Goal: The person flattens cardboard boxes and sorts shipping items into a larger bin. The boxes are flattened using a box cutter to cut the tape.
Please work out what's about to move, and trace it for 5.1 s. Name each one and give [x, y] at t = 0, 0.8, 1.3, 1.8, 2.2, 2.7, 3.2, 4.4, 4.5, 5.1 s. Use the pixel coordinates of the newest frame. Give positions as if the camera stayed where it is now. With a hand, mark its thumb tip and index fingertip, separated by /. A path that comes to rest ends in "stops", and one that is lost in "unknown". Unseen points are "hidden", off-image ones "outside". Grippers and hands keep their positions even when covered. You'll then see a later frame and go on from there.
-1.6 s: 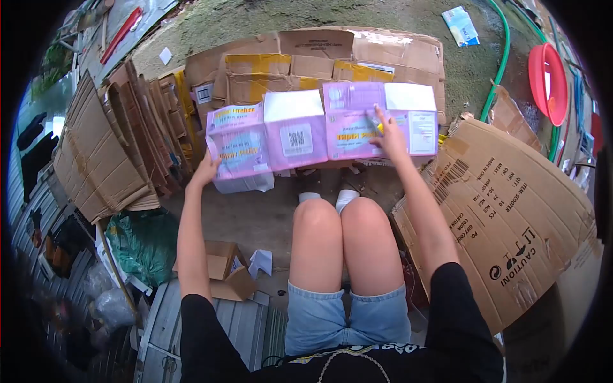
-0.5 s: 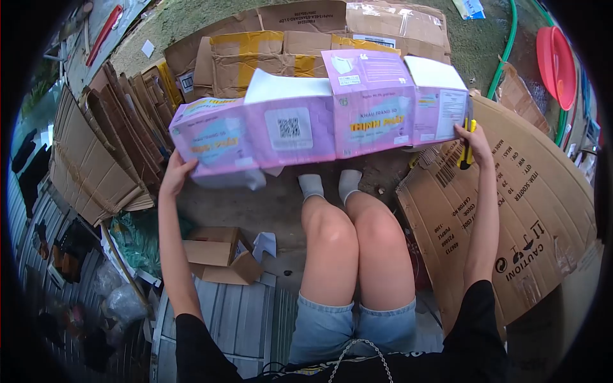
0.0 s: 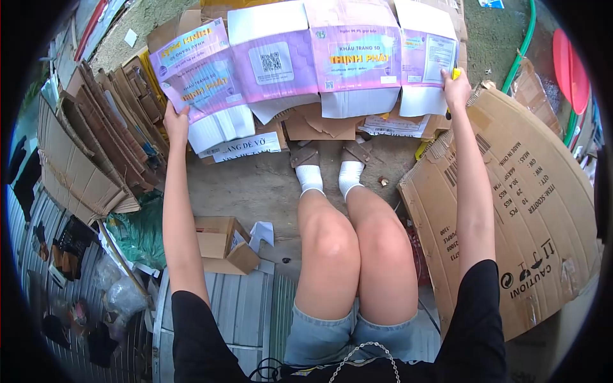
flattened purple printed carton: [314, 59] [318, 57] [325, 47] stops
yellow box cutter: [455, 79] [363, 63] [429, 139] outside outside [524, 361] hidden hidden hidden outside
long brown cardboard strip: hidden hidden hidden hidden hidden [555, 294] [534, 331] [285, 380] [270, 367] [263, 307]
left hand: [186, 106]/[179, 98] [287, 70]/[271, 40] [228, 206]/[222, 197] outside unknown
right hand: [442, 73]/[451, 74] [349, 69]/[350, 35] [425, 147]/[430, 126] outside outside [523, 362]/[525, 359] unknown

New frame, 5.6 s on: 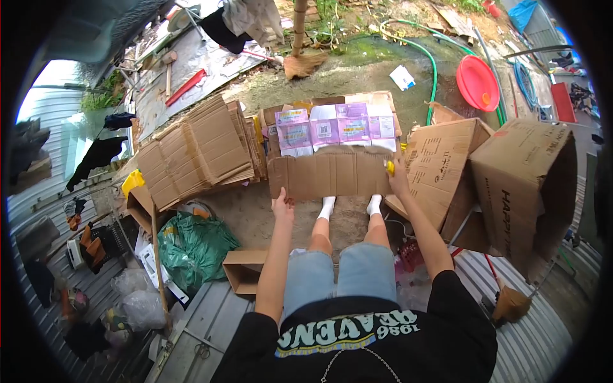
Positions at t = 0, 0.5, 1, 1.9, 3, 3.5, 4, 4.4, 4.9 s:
yellow box cutter: [391, 168] [404, 173] [480, 253] [527, 204] [496, 178] [517, 198] [538, 221] [553, 242] [544, 246]
long brown cardboard strip: [331, 174] [354, 148] stops
bunch of blue and white carton scraps: hidden hidden hidden hidden hidden hidden hidden [536, 216] [489, 213]
small brown cardboard flap: hidden hidden hidden hidden hidden hidden hidden [548, 194] [491, 140]
left hand: [281, 188]/[282, 187] [289, 196]/[277, 195] [363, 220]/[356, 207] [387, 243]/[387, 236] [355, 271]/[354, 268] [344, 293]/[342, 291] [356, 273]/[355, 271] [382, 218]/[379, 215] [565, 219]/[572, 202]
right hand: [389, 172]/[391, 164] [403, 176]/[406, 168] [476, 247]/[477, 245] [524, 209]/[529, 198] [494, 181]/[495, 177] [485, 174]/[494, 166] [499, 195]/[504, 186] [550, 235]/[555, 237] [535, 252]/[544, 238]

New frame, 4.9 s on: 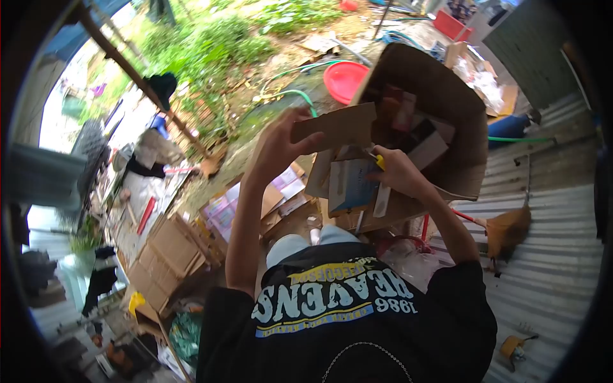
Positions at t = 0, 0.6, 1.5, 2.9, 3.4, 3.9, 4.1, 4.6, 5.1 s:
yellow box cutter: [380, 162] [257, 238] [241, 237] [337, 263] [340, 289] [344, 304] [343, 305] [347, 294] [327, 279]
bunch of blue and white carton scraps: [351, 182] [258, 228] [246, 226] [232, 218] stops
small brown cardboard flap: [335, 126] [241, 216] [232, 278] [233, 196] stops
left hand: [308, 133]/[304, 114] [231, 261]/[224, 247] [213, 284]/[214, 283] [220, 309]/[222, 311] [253, 335]/[251, 335] [248, 347]/[245, 347] [248, 348]/[245, 348] [262, 355]/[260, 355] [277, 363]/[277, 364]
right hand: [370, 177]/[374, 157] [240, 240]/[243, 238] [227, 232]/[231, 230] [327, 251]/[328, 251] [330, 277]/[330, 275] [336, 293]/[336, 295] [334, 292]/[334, 294] [336, 286]/[337, 285] [317, 278]/[318, 272]

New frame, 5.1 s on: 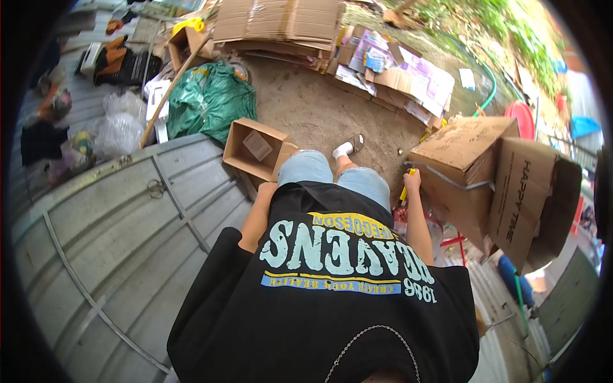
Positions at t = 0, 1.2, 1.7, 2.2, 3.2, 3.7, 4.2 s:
yellow box cutter: [407, 184] [350, 197] [406, 223] [502, 256] [496, 238] [488, 229] [522, 237]
left hand: [282, 190]/[276, 190] [274, 211]/[272, 210] [294, 168]/[291, 167] [418, 168]/[412, 164] [536, 234]/[539, 231] [508, 236]/[517, 235] [539, 231]/[551, 228]
right hand: [403, 173]/[409, 170] [343, 190]/[347, 192] [398, 221]/[405, 224] [503, 253]/[503, 254] [498, 234]/[498, 233] [492, 230]/[487, 224] [523, 234]/[527, 237]

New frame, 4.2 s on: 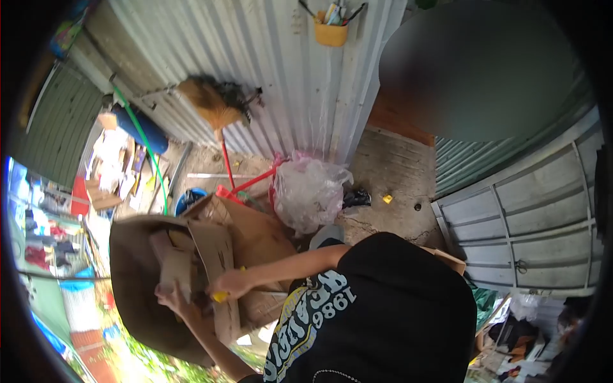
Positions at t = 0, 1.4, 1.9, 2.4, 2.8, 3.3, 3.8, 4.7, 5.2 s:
yellow box cutter: [222, 295] hidden hidden hidden hidden [287, 358] [260, 376] [274, 382] [254, 354]
white coffee cup box: [176, 273] [355, 343] [394, 308] [386, 320] [351, 324] [293, 382] outside outside outside
left hand: [176, 281]/[158, 285] [358, 365]/[345, 375] [389, 334]/[373, 340] [388, 341]/[364, 352] [373, 366]/[355, 359] outside/[289, 374] outside outside/[291, 374] outside/[300, 379]
right hand: [225, 301]/[213, 296] [365, 318]/[345, 313] [412, 283]/[394, 276] [403, 291]/[383, 288] [350, 295]/[333, 299] [286, 375]/[270, 363] outside outside [265, 371]/[255, 364]

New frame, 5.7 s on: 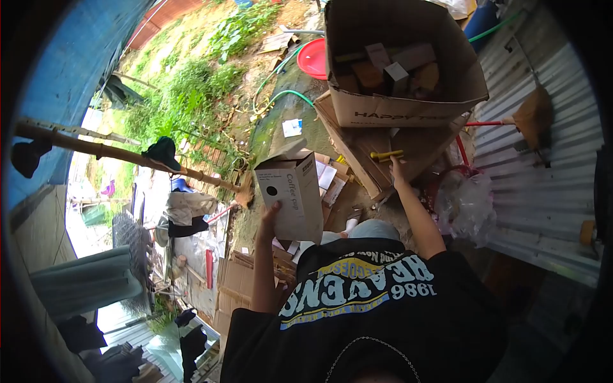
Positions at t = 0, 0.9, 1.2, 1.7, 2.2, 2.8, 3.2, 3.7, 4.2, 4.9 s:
yellow box cutter: [387, 155] [379, 133] [379, 133] [379, 133] [379, 133] [379, 133] [379, 133] [379, 133] [382, 134] [336, 201]
white coffee cup box: [291, 196] [371, 318] [379, 351] [349, 312] [373, 302] [370, 319] [338, 315] [275, 276] [253, 293] [270, 246]
left hand: [278, 203]/[283, 195] [361, 322]/[357, 301] [375, 356]/[373, 339] [335, 323]/[334, 308] [355, 313]/[357, 299] [357, 331]/[358, 316] [331, 334]/[332, 323] [269, 288]/[269, 279] [244, 299]/[243, 302] [263, 254]/[261, 253]
right hand: [388, 155]/[389, 157] [397, 315]/[412, 285] [410, 344]/[419, 332] [409, 332]/[396, 320] [413, 297]/[407, 290] [425, 315]/[425, 305] [394, 309]/[389, 304] [383, 186]/[378, 188] [392, 126]/[390, 126] [330, 185]/[332, 188]

